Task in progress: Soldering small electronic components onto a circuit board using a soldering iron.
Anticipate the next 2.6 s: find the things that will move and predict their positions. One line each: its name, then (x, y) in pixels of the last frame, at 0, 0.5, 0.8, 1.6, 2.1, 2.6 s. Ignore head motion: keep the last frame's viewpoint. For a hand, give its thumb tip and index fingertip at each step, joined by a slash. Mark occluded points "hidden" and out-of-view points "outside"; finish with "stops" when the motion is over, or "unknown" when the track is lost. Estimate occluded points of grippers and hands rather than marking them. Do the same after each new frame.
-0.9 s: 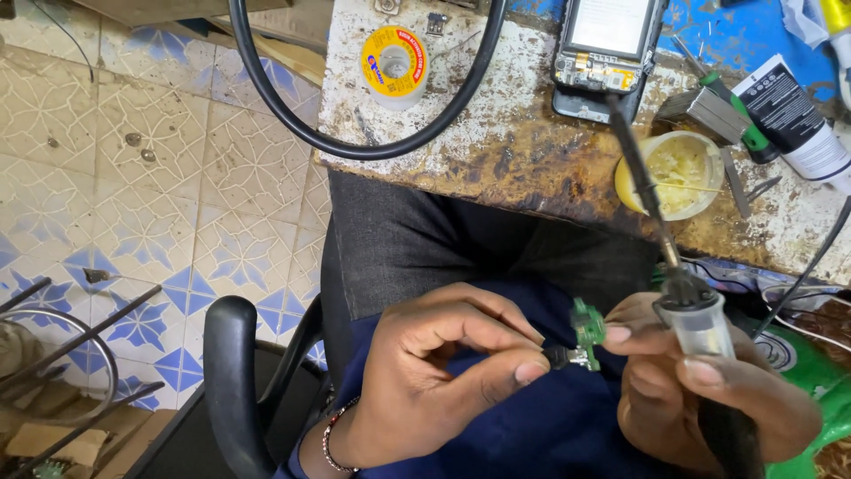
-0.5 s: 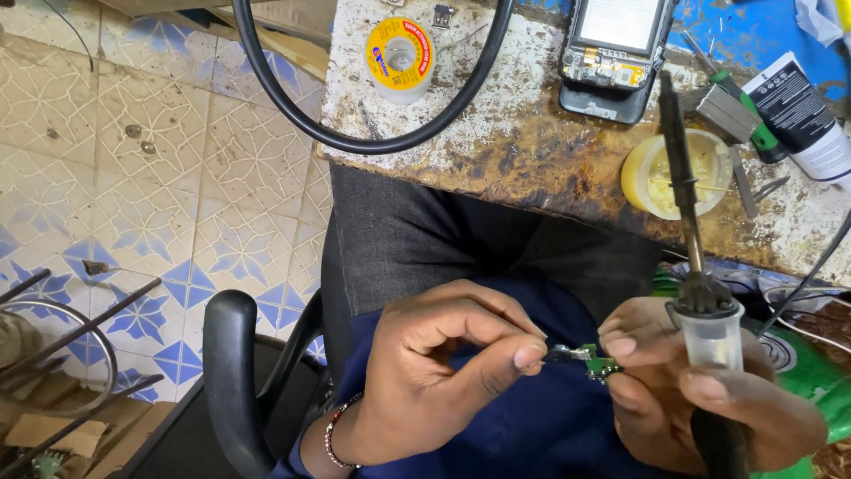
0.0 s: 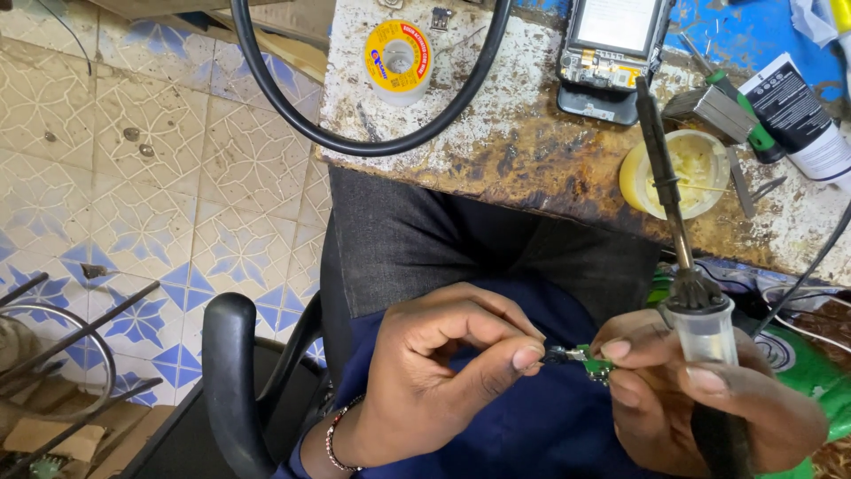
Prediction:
soldering iron: (690, 283) (634, 234) (565, 255) (677, 268) (632, 263) (633, 259)
small green circuit board with black connector: (593, 362) (541, 304) (449, 219) (496, 190) stops
left hand: (538, 349)/(530, 360) (517, 314)/(528, 322) (422, 226)/(453, 240) (473, 191)/(494, 216) (485, 189)/(497, 206) (485, 190)/(482, 225)
right hand: (619, 381)/(693, 352) (620, 342)/(614, 298) (531, 292)/(533, 294) (734, 283)/(694, 279) (707, 283)/(691, 288) (712, 283)/(699, 264)

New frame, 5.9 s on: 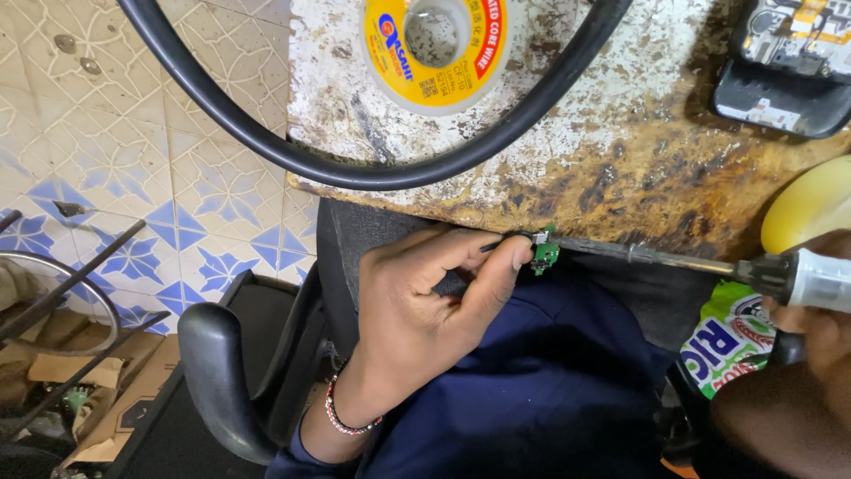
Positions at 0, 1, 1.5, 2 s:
right hand: (762, 331)/(794, 279) (747, 335)/(776, 311) (725, 367)/(785, 281) (731, 362)/(791, 278)

